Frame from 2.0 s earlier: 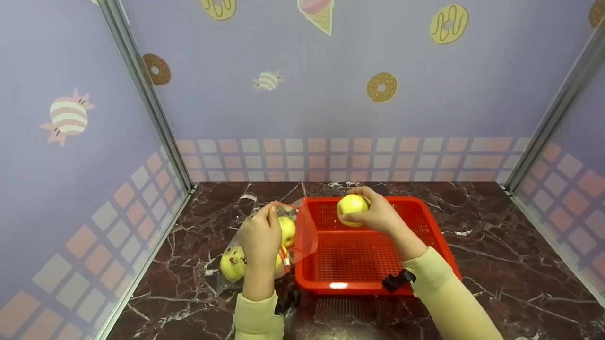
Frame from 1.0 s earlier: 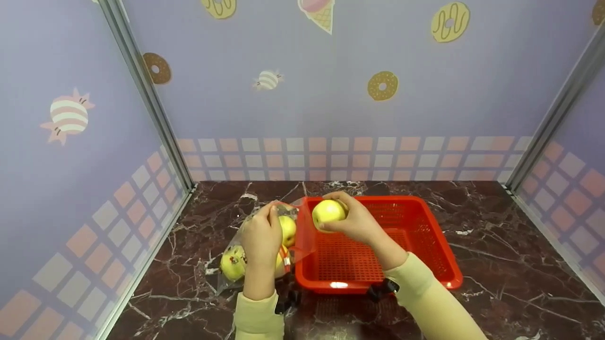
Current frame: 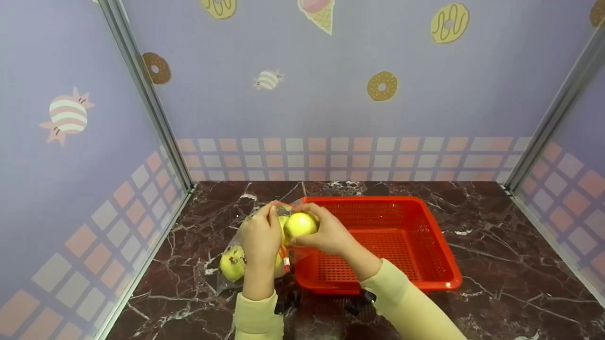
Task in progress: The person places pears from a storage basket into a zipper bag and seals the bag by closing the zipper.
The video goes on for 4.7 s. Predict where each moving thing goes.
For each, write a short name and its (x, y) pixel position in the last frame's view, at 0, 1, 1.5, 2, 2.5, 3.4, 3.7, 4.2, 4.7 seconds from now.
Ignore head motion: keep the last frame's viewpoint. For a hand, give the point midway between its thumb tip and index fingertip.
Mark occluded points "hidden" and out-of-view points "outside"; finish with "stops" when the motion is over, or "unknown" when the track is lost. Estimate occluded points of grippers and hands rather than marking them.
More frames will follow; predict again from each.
yellow-green pear: (300, 228) (289, 236) (288, 239) (288, 239) (288, 242) (265, 218) (266, 219) (261, 216) (255, 217)
clear bag with red zipper: (264, 245) (264, 244) (264, 245) (264, 245) (266, 241) (263, 226) (264, 226) (260, 225) (257, 224)
left hand: (272, 200) (273, 201) (273, 201) (272, 201) (265, 196) (234, 176) (232, 189) (229, 215) (224, 214)
right hand: (290, 223) (286, 222) (310, 219) (308, 242) (301, 230) (275, 190) (275, 191) (275, 182) (281, 175)

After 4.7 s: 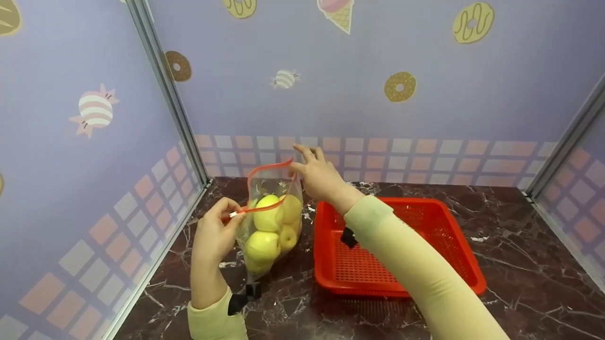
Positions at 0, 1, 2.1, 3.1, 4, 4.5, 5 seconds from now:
left hand: (238, 209) (207, 196) (198, 201) stops
right hand: (295, 173) (302, 173) (248, 188) (213, 202) (235, 197) (251, 192) (267, 185)

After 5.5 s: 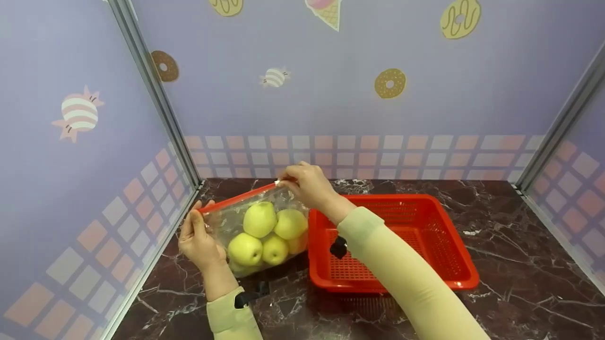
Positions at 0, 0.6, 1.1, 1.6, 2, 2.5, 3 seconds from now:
left hand: (192, 202) (192, 202) (191, 203) (197, 200) (241, 194) (271, 194) (231, 216)
right hand: (276, 180) (301, 170) (299, 179) (262, 239) (248, 235) unknown

